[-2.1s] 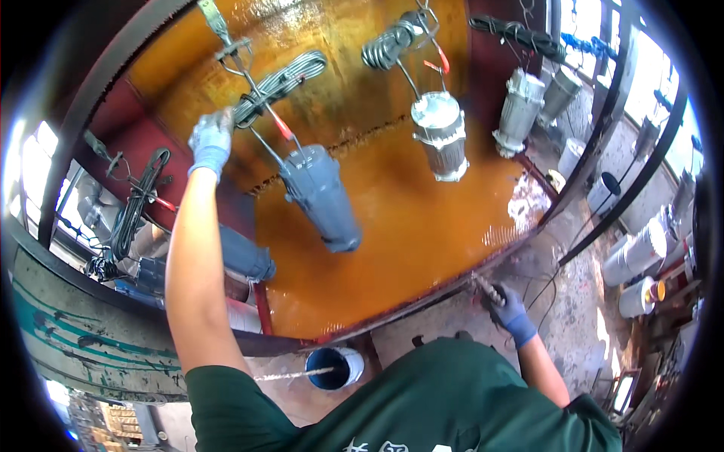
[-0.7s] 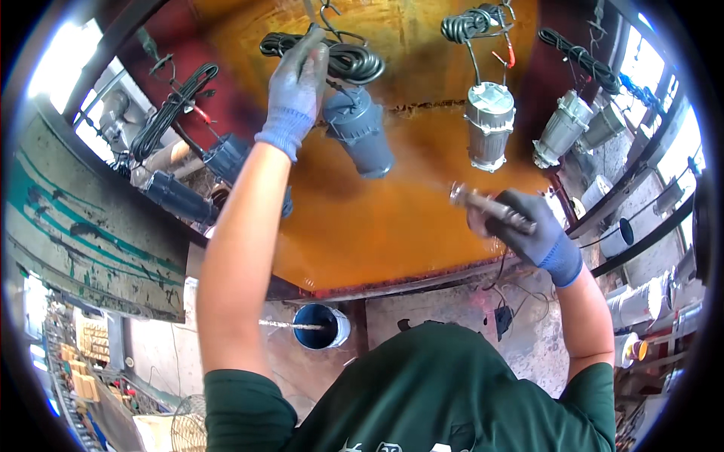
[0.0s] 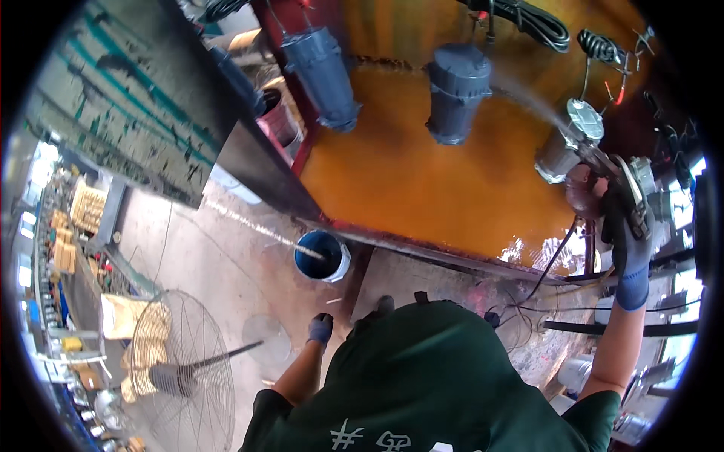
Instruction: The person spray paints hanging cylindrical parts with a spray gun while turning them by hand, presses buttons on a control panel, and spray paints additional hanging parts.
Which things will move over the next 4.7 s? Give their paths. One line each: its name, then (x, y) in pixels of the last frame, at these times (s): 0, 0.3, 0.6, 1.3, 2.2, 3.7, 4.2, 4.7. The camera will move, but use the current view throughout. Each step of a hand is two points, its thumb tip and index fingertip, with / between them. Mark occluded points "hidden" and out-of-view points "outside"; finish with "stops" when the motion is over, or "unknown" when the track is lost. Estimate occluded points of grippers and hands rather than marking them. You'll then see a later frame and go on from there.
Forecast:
metal spray gun: (605, 175) (525, 265) (523, 325) (554, 316) (586, 265) (592, 263) (594, 254) (590, 253)
cylindrical pump with coiled cord: (566, 140) (566, 140) (566, 140) (566, 140) (551, 135) (573, 151) (558, 129) (576, 144)
left hand: (330, 314)/(332, 315) (323, 309)/(325, 309) (319, 313)/(319, 312) (378, 256)/(379, 256) (626, 49)/(622, 35) (656, 99)/(652, 85) (587, 39)/(584, 17) (630, 70)/(624, 41)
right hand: (597, 207)/(596, 195) (525, 274)/(529, 269) (512, 325)/(516, 323) (552, 314)/(548, 316) (586, 271)/(583, 271) (591, 269)/(587, 270) (592, 259)/(587, 261) (590, 260)/(585, 262)

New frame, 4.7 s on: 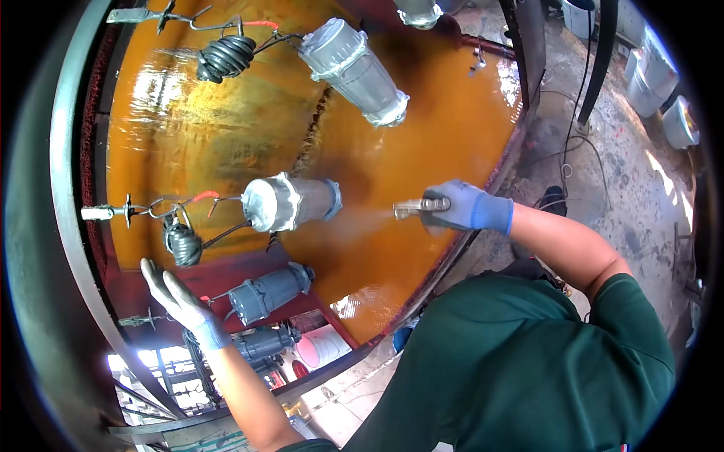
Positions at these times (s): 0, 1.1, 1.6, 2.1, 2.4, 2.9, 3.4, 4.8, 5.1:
metal spray gun: (422, 208) (450, 174) (431, 222) (439, 222) (448, 223) (451, 189) (411, 208) (436, 220) (411, 215)
cylindrical pump with coiled cord: (291, 201) (295, 206) (294, 206) (297, 210) (296, 212) (294, 215) (301, 228) (300, 224) (300, 232)
left hand: (164, 272)/(146, 261) (182, 260)/(173, 256) (187, 264)/(176, 260) (185, 264)/(175, 260) (182, 261)/(174, 258) (178, 261)/(171, 252) (175, 202)/(157, 188) (173, 196)/(165, 182) (172, 226)/(161, 210)
right hand: (426, 220)/(434, 215) (451, 196)/(456, 192) (439, 235)/(441, 217) (445, 234)/(449, 220) (455, 231)/(457, 219) (450, 215)/(455, 210) (418, 227)/(422, 217) (441, 221)/(446, 214) (417, 220)/(422, 214)

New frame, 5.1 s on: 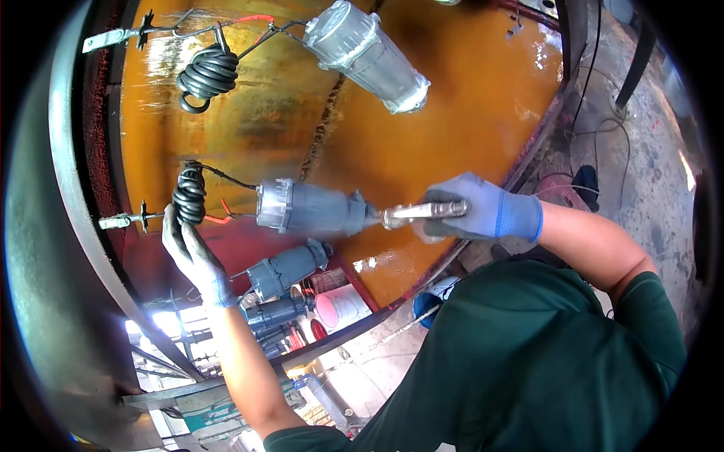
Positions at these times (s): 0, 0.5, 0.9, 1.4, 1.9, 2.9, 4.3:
metal spray gun: (423, 214) (437, 184) (443, 205) (438, 178) (439, 188) (435, 195) (448, 199)
cylindrical pump with coiled cord: (313, 209) (310, 198) (307, 191) (304, 196) stops
left hand: (180, 223)/(168, 207) (186, 248)/(172, 235) (186, 264)/(175, 255) (187, 279)/(180, 274) (187, 276)/(183, 274) (199, 260)/(174, 252) (191, 276)/(186, 262)
right hand: (429, 221)/(436, 212) (436, 208)/(443, 200) (447, 210)/(452, 203) (440, 199)/(445, 191) (439, 204)/(444, 198) (440, 206)/(442, 197) (456, 207)/(456, 193)

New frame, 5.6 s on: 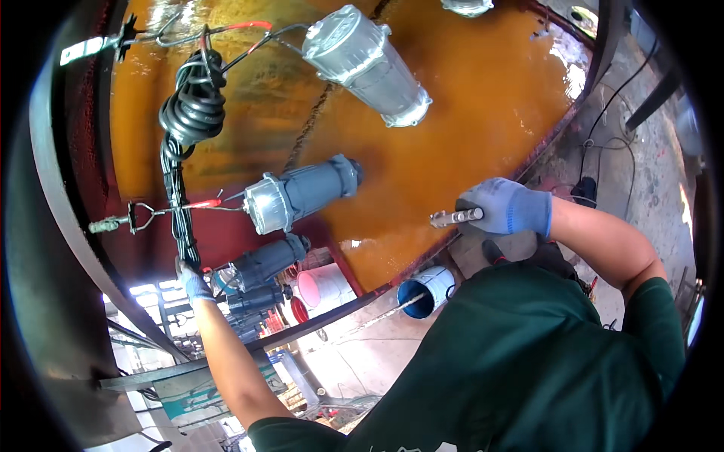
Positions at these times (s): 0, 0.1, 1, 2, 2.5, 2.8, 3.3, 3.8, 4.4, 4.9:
metal spray gun: (456, 217) (444, 194) (416, 151) (479, 215) (474, 205) (447, 217) (418, 204) (416, 225) (399, 227) (433, 175)
cylindrical pump with coiled cord: (302, 193) (311, 190) (296, 201) (296, 201) (296, 201) (296, 201) (281, 207) (282, 202) (282, 202) (292, 203)
left hand: (180, 258)/(179, 253) (182, 254)/(180, 249) (222, 262)/(216, 255) (265, 393)/(254, 406) (268, 393)/(257, 400) (254, 407)/(249, 415) (191, 288)/(170, 277) (193, 278)/(179, 277) (181, 281)/(176, 270) (189, 279)/(187, 277)
right hand: (465, 225)/(469, 212) (448, 212)/(455, 198) (420, 178)/(422, 168) (465, 221)/(455, 200) (461, 206)/(458, 191) (445, 229)/(444, 215) (416, 226)/(419, 220) (419, 231)/(425, 222) (405, 231)/(409, 216) (439, 192)/(444, 184)

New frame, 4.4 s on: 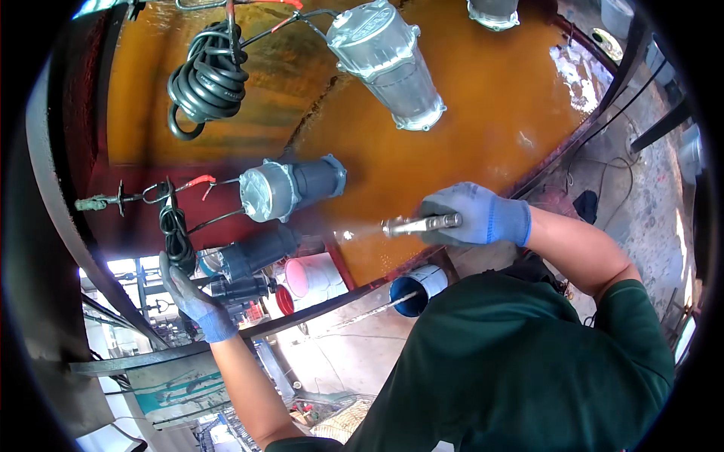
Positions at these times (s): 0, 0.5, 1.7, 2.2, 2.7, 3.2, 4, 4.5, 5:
metal spray gun: (421, 226) (461, 176) (283, 166) (260, 166) (248, 165) (286, 166) (245, 230) (190, 207) (323, 174)
cylindrical pump with coiled cord: (291, 188) (298, 190) (233, 247) (198, 283) (198, 283) (198, 283) (233, 252) (235, 237) (250, 227)
left hand: (167, 269)/(162, 255) (174, 266)/(172, 263) (200, 266)/(181, 265) (424, 314)/(423, 314) (438, 333)/(438, 332) (318, 291)/(304, 282) (161, 231)/(172, 214) (165, 221)/(173, 211) (163, 216)/(171, 205)
right hand: (428, 230)/(432, 215) (467, 194)/(470, 186) (299, 198)/(322, 188) (274, 200)/(251, 170) (258, 188)/(245, 173) (291, 185)/(300, 174) (249, 243)/(257, 213) (212, 230)/(217, 206) (332, 212)/(331, 186)

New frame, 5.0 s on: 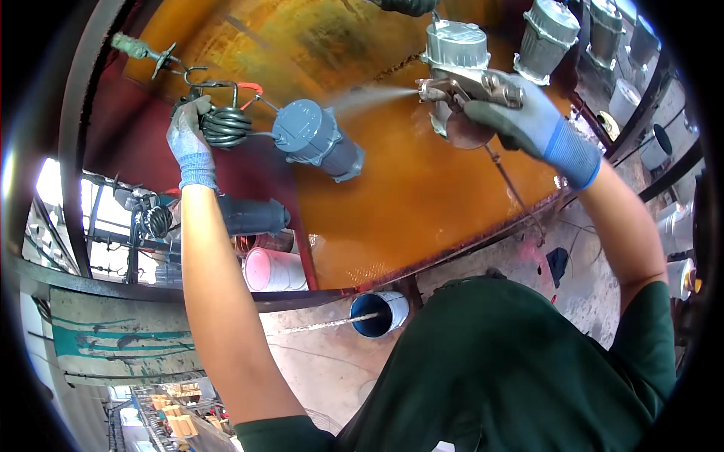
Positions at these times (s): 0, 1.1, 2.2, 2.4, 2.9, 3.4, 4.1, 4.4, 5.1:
metal spray gun: (466, 95) (431, 103) (370, 82) (376, 41) (414, 60) (396, 45) (391, 29) (399, 43) (487, 170)
cylindrical pump with coiled cord: (317, 139) (311, 157) (309, 149) (309, 153) (312, 161) (296, 136) (293, 131) (304, 139) (331, 131)
left hand: (193, 106)/(207, 101) (187, 145)/(187, 132) (194, 141)/(199, 124) (191, 135)/(194, 120) (178, 135)/(174, 123) (202, 91)/(200, 77) (190, 133)/(179, 151) (185, 145)/(171, 139) (192, 133)/(181, 130)
right hand: (466, 124)/(455, 113) (441, 115)/(445, 110) (380, 97)/(409, 86) (391, 76)/(400, 76) (423, 83)/(392, 73) (409, 71)/(409, 68) (401, 56)/(407, 54) (409, 67)/(418, 58) (485, 191)/(483, 182)

